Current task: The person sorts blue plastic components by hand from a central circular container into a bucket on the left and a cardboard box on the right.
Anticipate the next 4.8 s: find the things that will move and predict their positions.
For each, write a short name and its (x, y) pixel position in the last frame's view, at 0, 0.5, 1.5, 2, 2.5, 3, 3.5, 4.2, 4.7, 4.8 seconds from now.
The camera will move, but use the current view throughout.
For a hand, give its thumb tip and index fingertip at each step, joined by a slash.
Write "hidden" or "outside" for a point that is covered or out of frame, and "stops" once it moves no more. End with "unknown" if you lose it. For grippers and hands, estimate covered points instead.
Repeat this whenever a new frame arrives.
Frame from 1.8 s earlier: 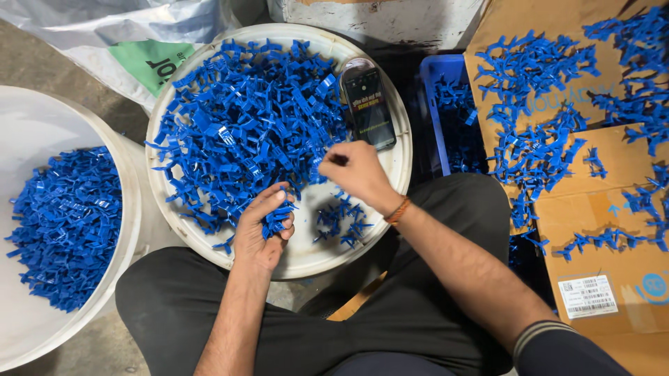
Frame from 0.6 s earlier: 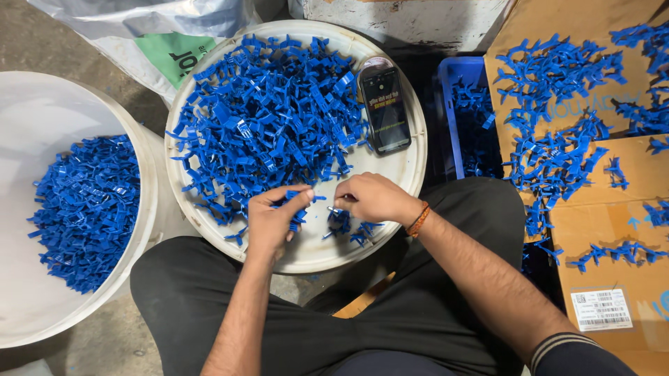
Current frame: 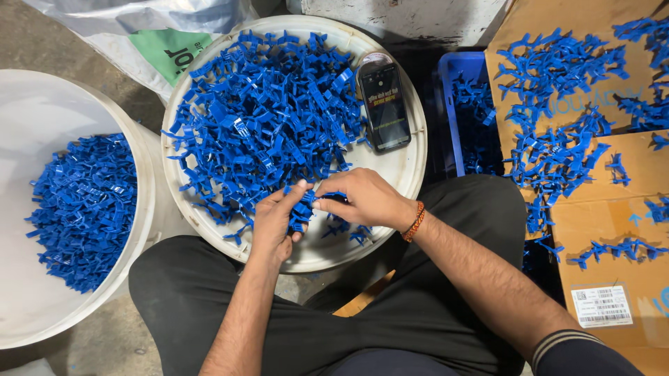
handful of blue plastic clips: (300, 213) (300, 213) (305, 211) (274, 212) (71, 194) hidden hidden hidden hidden hidden
blue plastic sprue with clips: hidden hidden hidden hidden hidden hidden (313, 208) (297, 182) (305, 192) (296, 187)
left hand: (301, 184)/(311, 190) (309, 193)/(307, 191) (294, 191)/(307, 190) (265, 194)/(276, 186) outside/(6, 210) (292, 228)/(277, 217) (299, 205)/(293, 204) (276, 170)/(284, 169) (297, 184)/(300, 177) (287, 183)/(292, 174)
right hand: (317, 209)/(322, 201) (340, 227)/(350, 218) (321, 214)/(284, 191) (330, 153)/(328, 136) (332, 164)/(332, 150) (335, 182)/(334, 169) (328, 193)/(322, 175) (317, 182)/(306, 183) (324, 201)/(324, 198) (323, 191)/(321, 189)

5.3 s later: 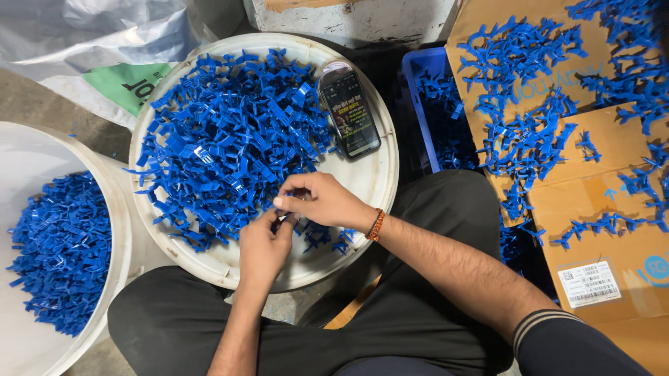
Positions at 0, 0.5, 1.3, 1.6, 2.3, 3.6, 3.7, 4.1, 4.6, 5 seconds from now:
handful of blue plastic clips: hidden hidden (241, 237) (244, 234) hidden (258, 236) (255, 233) (256, 231) (253, 239) (259, 240)
blue plastic sprue with clips: hidden hidden hidden hidden hidden hidden hidden (301, 146) (263, 186) (274, 217)
left hand: (293, 218)/(288, 216) (260, 201)/(267, 206) (239, 201)/(235, 223) (242, 202)/(237, 195) (270, 202)/(279, 220) (256, 203)/(270, 207) (248, 202)/(262, 211) (249, 210)/(264, 209) (259, 207)/(251, 211) (268, 208)/(266, 207)
right hand: (283, 204)/(287, 206) (296, 180)/(298, 196) (290, 238)/(278, 231) (292, 242)/(283, 237) (300, 226)/(286, 216) (305, 219)/(306, 210) (307, 220)/(308, 211) (293, 152)/(300, 138) (293, 203)/(289, 204) (289, 223)/(289, 231)

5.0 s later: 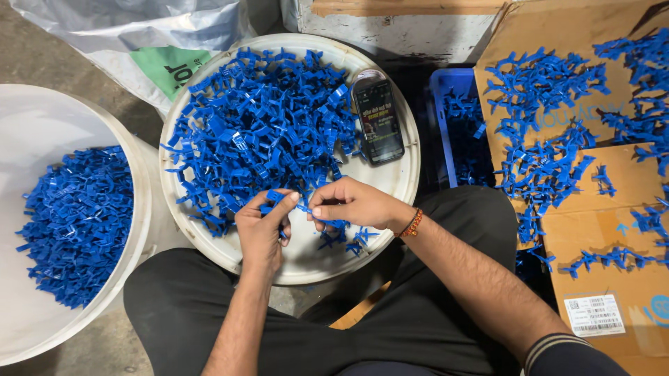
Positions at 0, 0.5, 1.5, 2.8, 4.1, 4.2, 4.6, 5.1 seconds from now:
handful of blue plastic clips: (281, 228) (287, 233) (289, 227) (283, 225) (293, 229) (299, 229) (306, 228) (295, 224)
left hand: (294, 197)/(291, 196) (295, 195)/(296, 202) (293, 195)/(299, 200) (288, 193)/(296, 198) (294, 207)/(306, 205) (298, 210)/(313, 204) (294, 205)/(314, 203) (292, 197)/(303, 200)
right hand: (314, 214)/(312, 222) (308, 228)/(301, 210) (318, 167)/(331, 171) (337, 162)/(341, 192) (321, 211)/(325, 203) (315, 191)/(317, 186) (305, 233)/(294, 215) (332, 175)/(338, 159)

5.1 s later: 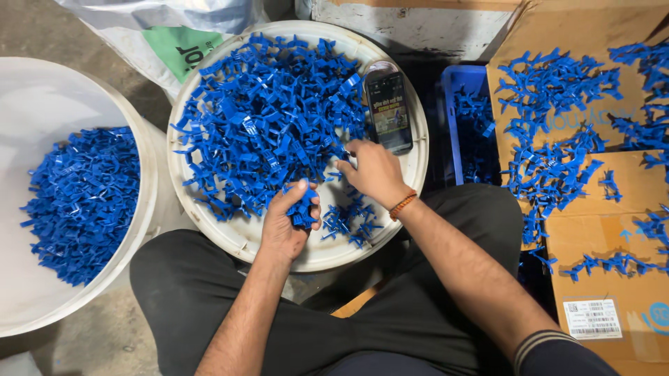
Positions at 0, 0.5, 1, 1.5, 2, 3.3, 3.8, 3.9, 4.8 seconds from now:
handful of blue plastic clips: (302, 210) (298, 212) (298, 212) (304, 213) (303, 212) (299, 210) (266, 204) (213, 193) hidden
blue plastic sprue with clips: (339, 149) (337, 159) (322, 200) (314, 201) hidden hidden hidden hidden hidden
left hand: (301, 182)/(311, 187) (295, 185)/(311, 183) (302, 186)/(308, 180) (312, 187)/(316, 188) (310, 188)/(315, 188) (296, 185)/(311, 185) (251, 181)/(268, 179) (190, 176)/(210, 168) (257, 130)/(230, 116)
right hand: (340, 163)/(347, 148) (344, 177)/(348, 175) (326, 201)/(329, 210) (320, 211)/(327, 214) (334, 227)/(342, 217) (301, 218)/(296, 213) (347, 140)/(348, 136) (345, 146)/(346, 140) (345, 165)/(346, 156)

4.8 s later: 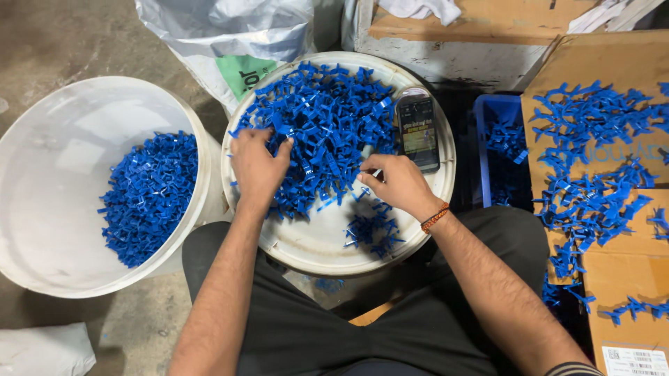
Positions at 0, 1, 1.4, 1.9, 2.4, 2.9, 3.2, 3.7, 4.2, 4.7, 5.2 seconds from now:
handful of blue plastic clips: hidden hidden hidden hidden hidden hidden (373, 186) (388, 179) (389, 183) (379, 195) (368, 206)
blue plastic sprue with clips: hidden (341, 211) (358, 193) (335, 197) (348, 203) (349, 202) hidden hidden hidden hidden hidden
left hand: (288, 142)/(269, 129) (345, 203)/(345, 204) (336, 214)/(323, 212) (343, 197)/(346, 188) (340, 195)/(339, 207) (353, 214)/(349, 214) (354, 202)/(348, 203) (361, 216)/(351, 208) (343, 222)/(330, 227) (338, 198)/(336, 211) (326, 188)/(336, 202)
right hand: (360, 176)/(362, 169) (353, 215)/(343, 209) (356, 201)/(356, 203) (345, 197)/(337, 208) (349, 209)/(352, 218) (351, 189)/(349, 202) (378, 165)/(369, 180) (390, 156)/(384, 160) (378, 164)/(376, 163) (341, 218)/(351, 209) (349, 208)/(346, 201)

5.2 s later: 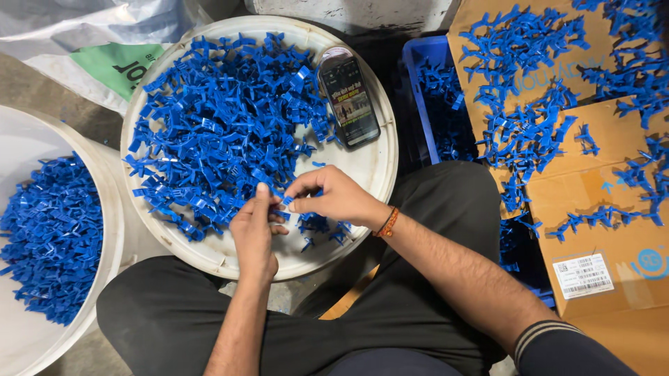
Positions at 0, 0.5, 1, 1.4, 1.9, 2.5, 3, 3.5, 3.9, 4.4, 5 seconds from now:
handful of blue plastic clips: (313, 200) (303, 218) (309, 221) (324, 198) (328, 179) (333, 163) (324, 182) (315, 201) (307, 217) (318, 199) (324, 184)
blue plastic sprue with clips: (282, 198) (271, 198) (279, 213) (290, 196) hidden hidden hidden hidden hidden hidden hidden
blue plastic sprue with clips: hidden hidden hidden hidden hidden (278, 211) (277, 206) (267, 174) (273, 199) (283, 199) (298, 176)
left hand: (261, 189)/(278, 201) (265, 192)/(276, 191) (262, 193)/(263, 192) (299, 208)/(295, 201) (296, 200)/(294, 197) (275, 220)/(270, 201) (284, 214)/(278, 197) (268, 197)/(251, 182) (266, 190)/(278, 192) (294, 211)/(291, 213) (299, 202)/(302, 202)
right hand: (292, 207)/(287, 199) (289, 206)/(283, 214) (295, 211)/(295, 219) (298, 181)/(299, 184) (317, 142)/(307, 159) (318, 141)/(322, 142) (285, 211)/(282, 200) (288, 195)/(285, 194) (282, 202)/(284, 219) (292, 183)/(291, 188) (306, 159)/(298, 166)

